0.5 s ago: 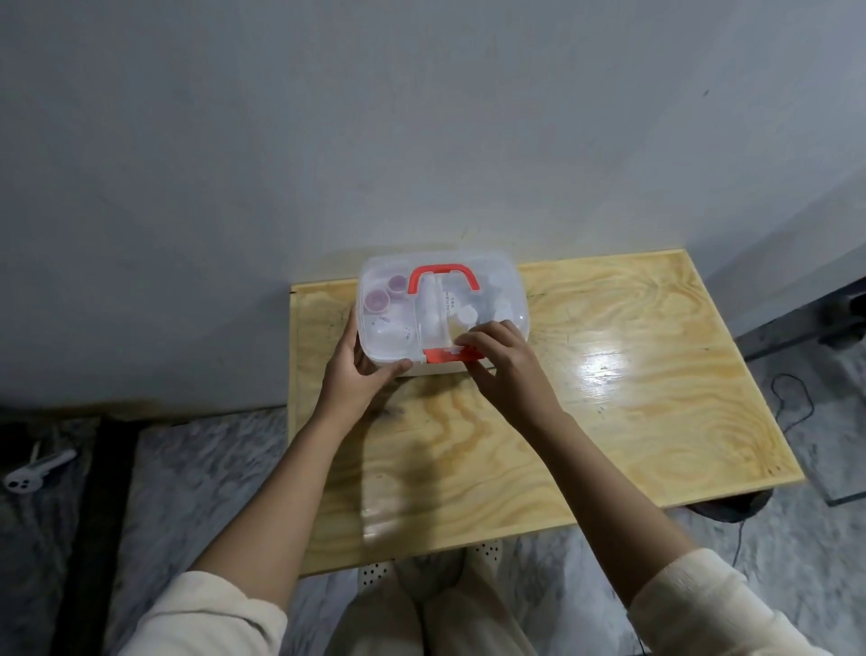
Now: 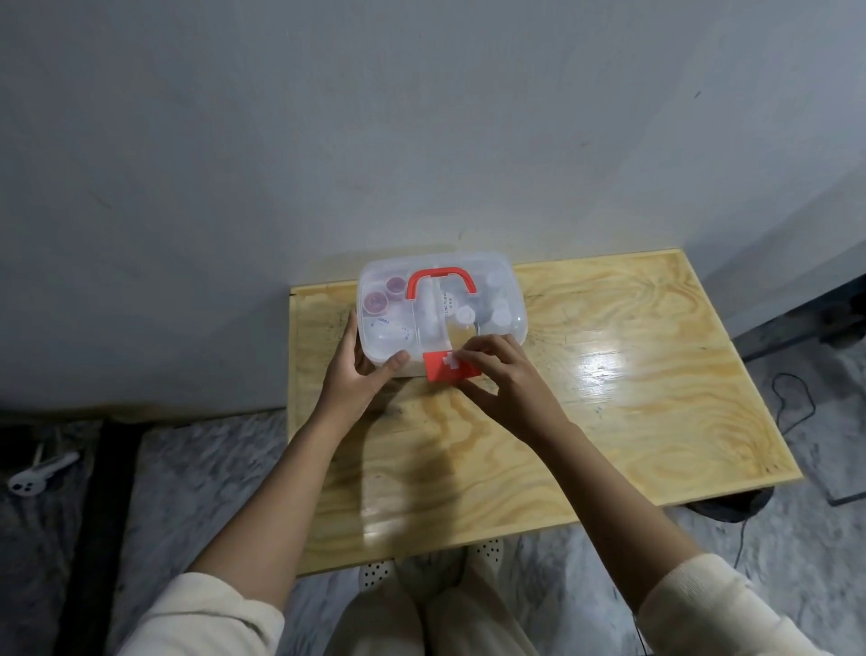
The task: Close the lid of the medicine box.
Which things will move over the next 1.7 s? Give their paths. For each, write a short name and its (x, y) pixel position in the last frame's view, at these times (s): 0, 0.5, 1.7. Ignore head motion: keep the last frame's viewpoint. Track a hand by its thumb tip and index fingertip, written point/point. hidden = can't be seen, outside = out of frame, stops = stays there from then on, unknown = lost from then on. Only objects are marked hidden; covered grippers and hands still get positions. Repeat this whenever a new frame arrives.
translucent medicine box with red handle and latch: (441, 315) (441, 312) (465, 280)
left hand: (411, 348)/(369, 304) (406, 342)/(365, 300) (432, 306)/(398, 271)
right hand: (455, 382)/(455, 356) (453, 358)/(458, 301) (480, 326)/(488, 272)

